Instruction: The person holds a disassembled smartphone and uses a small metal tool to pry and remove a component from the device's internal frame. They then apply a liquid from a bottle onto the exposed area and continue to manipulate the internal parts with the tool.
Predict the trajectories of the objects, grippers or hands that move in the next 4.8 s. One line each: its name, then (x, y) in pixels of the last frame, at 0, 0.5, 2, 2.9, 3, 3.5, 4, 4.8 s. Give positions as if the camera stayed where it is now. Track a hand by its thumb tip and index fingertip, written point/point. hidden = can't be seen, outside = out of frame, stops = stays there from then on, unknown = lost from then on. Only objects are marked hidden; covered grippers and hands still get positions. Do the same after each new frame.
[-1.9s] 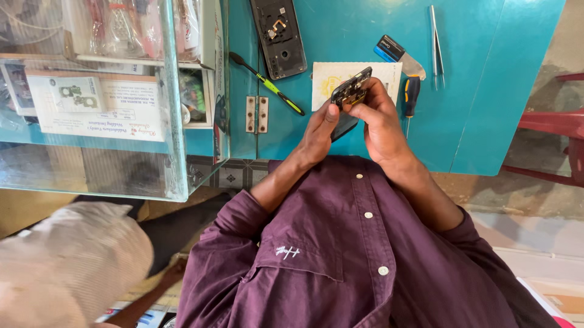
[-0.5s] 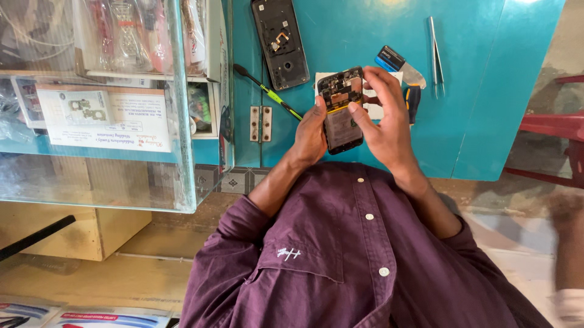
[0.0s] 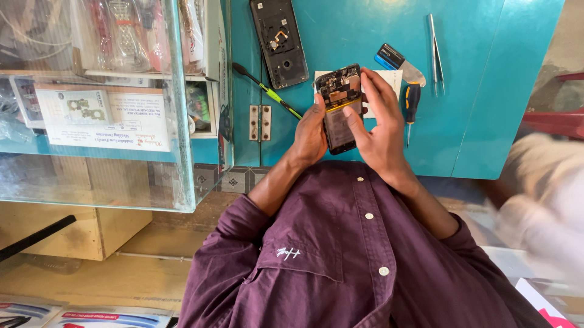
opened smartphone frame with yellow-edged battery: (341, 109) (344, 113) (345, 124) (347, 115) (347, 112) (349, 110) (344, 110) (343, 106)
phone motherboard with copper patch: (339, 86) (343, 88) (349, 97) (363, 80) (363, 78) (364, 75) (367, 74) (355, 65)
left hand: (316, 96)/(350, 91) (318, 95)/(354, 93) (318, 99)/(357, 101) (322, 91)/(357, 92) (322, 89)/(358, 90) (322, 89)/(350, 84) (315, 94)/(342, 88) (319, 99)/(333, 89)
right hand: (341, 100)/(358, 60) (359, 92)/(364, 77) (371, 91)/(370, 79) (384, 80)/(386, 74) (385, 77)/(387, 69) (385, 70)/(386, 61) (384, 70)/(385, 58) (367, 59)/(369, 47)

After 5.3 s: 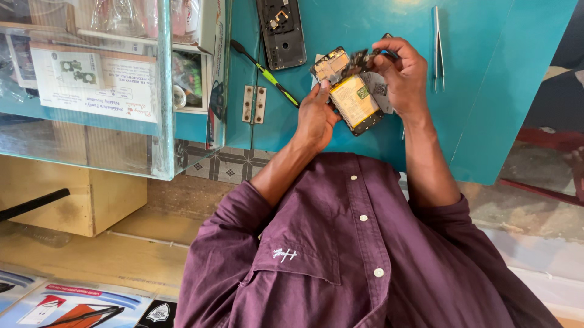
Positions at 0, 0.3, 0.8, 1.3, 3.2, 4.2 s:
opened smartphone frame with yellow-edged battery: (347, 92) (348, 89) (342, 79) (343, 74) (343, 93) (339, 81)
phone motherboard with copper patch: (363, 62) (356, 82) (348, 88) (350, 86) (343, 82) (333, 66)
metal tweezers: (439, 48) (439, 48) (439, 48) (439, 48) (439, 48) (483, 121)
left hand: (324, 81)/(339, 74) (321, 77)/(338, 71) (323, 77)/(333, 67) (326, 79)/(333, 63) (350, 85)/(354, 75) (340, 71)/(355, 56)
right hand: (372, 52)/(371, 39) (366, 69)/(366, 71) (365, 93)/(358, 92) (342, 117)/(386, 60) (470, 19)/(482, 1) (459, 130)/(487, 107)

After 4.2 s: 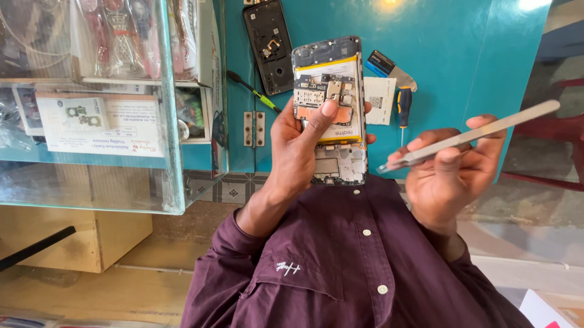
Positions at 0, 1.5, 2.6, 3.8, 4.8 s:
opened smartphone frame with yellow-edged battery: (330, 111) (319, 111) (301, 86) (311, 90) (311, 89)
phone motherboard with copper patch: (324, 98) (313, 101) (298, 77) (308, 82) (309, 81)
metal tweezers: (469, 137) (350, 87) stops
dark bottle with white label: hidden (466, 44) (417, 108) (422, 110) (424, 109)
left hand: (330, 104)/(343, 86) (321, 104)/(325, 90) (306, 84)/(304, 71) (315, 89)/(314, 77) (317, 88)/(313, 77)
right hand: (448, 146)/(472, 122) (439, 39)/(494, 17) (397, 103)/(390, 96) (402, 108)/(392, 99) (406, 107)/(390, 102)

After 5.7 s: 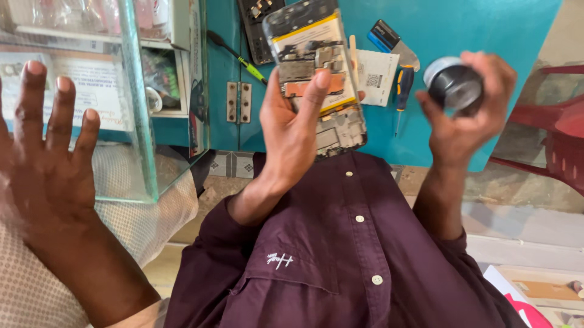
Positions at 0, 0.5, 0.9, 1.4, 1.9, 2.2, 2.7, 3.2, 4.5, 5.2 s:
opened smartphone frame with yellow-edged battery: (316, 77) (294, 83) (296, 84) (306, 85) (313, 86) (313, 86) (313, 85) (311, 83) (305, 78) (306, 82)
phone motherboard with copper patch: (311, 70) (287, 77) (291, 78) (300, 75) (310, 77) (310, 77) (309, 76) (306, 74) (300, 70) (301, 71)
metal tweezers: (354, 68) (354, 68) (351, 72) (408, 195) (375, 182) (370, 178) (366, 172) (365, 168) (349, 155) (352, 152)
dark bottle with white label: (454, 84) (474, 26) stops
left hand: (318, 83)/(316, 65) (295, 83)/(291, 64) (299, 88)/(293, 71) (310, 87)/(308, 73) (320, 88)/(317, 80) (320, 89)/(317, 81) (320, 90)/(317, 77) (315, 88)/(314, 78) (313, 84)/(307, 75) (314, 86)/(306, 77)
right hand: (418, 90)/(479, 60) (454, 49)/(524, 47) (344, 82)/(358, 69) (403, 171)/(421, 172) (378, 178)/(380, 179) (376, 176)/(380, 176) (378, 172)/(381, 175) (373, 168)/(380, 174) (368, 153)/(360, 156) (370, 146)/(372, 157)

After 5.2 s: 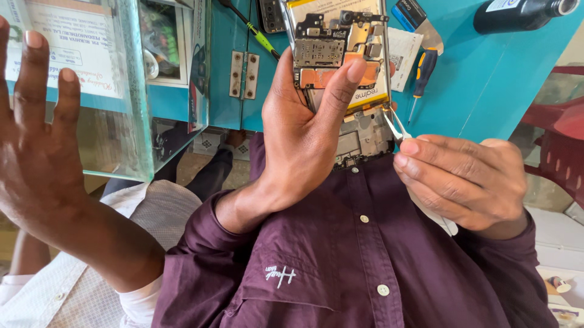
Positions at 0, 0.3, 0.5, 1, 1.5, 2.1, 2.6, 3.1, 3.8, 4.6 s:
opened smartphone frame with yellow-edged battery: (341, 66) (340, 67) (341, 70) (331, 73) (335, 70) (352, 76) (354, 80) stops
phone motherboard with copper patch: (338, 52) (336, 53) (337, 59) (331, 68) (332, 67) (348, 71) (350, 66) (351, 70) (348, 66) (347, 65)
metal tweezers: (419, 171) (418, 171) (427, 171) (430, 179) (428, 185) (441, 203) (440, 200) (432, 200) (419, 196) (427, 199)
left hand: (353, 72)/(341, 59) (352, 75)/(338, 61) (353, 82)/(337, 67) (345, 88)/(331, 71) (344, 85)/(338, 62) (358, 91)/(352, 75) (356, 82)/(358, 80) (358, 86)/(360, 78) (358, 83)/(358, 74) (357, 85)/(353, 74)
right hand: (402, 148)/(405, 162) (402, 153)/(404, 166) (399, 156)/(409, 169) (409, 163)/(426, 173) (403, 170)/(426, 171) (410, 180)/(431, 182) (425, 190)/(416, 189) (427, 194)/(407, 188) (412, 176)/(399, 178) (423, 188)/(406, 187)

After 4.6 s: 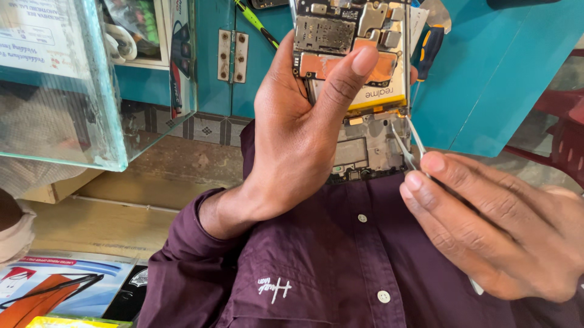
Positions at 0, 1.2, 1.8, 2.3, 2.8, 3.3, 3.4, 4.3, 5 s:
opened smartphone frame with yellow-edged battery: (354, 60) (350, 62) (353, 60) (348, 57) (346, 56) (347, 54) (348, 56) (347, 52) (346, 51)
phone motherboard with copper patch: (349, 40) (345, 41) (348, 38) (343, 38) (341, 36) (342, 36) (344, 37) (341, 33) (336, 54)
metal tweezers: (440, 202) (429, 193) (428, 188) (429, 186) (427, 184) (432, 182) (437, 182) (445, 176) (526, 191)
left hand: (360, 65)/(356, 52) (358, 65)/(352, 49) (360, 65)/(354, 52) (357, 64)/(348, 51) (354, 61)/(346, 49) (354, 62)/(347, 46) (355, 63)/(348, 48) (352, 61)/(345, 46) (349, 75)/(365, 70)
right hand: (435, 188)/(415, 188) (425, 177)/(406, 173) (421, 171)/(407, 161) (418, 166)/(408, 159) (421, 159)/(405, 158) (423, 158)/(408, 158) (427, 160)/(411, 164) (429, 151)/(417, 166) (474, 173)/(510, 177)

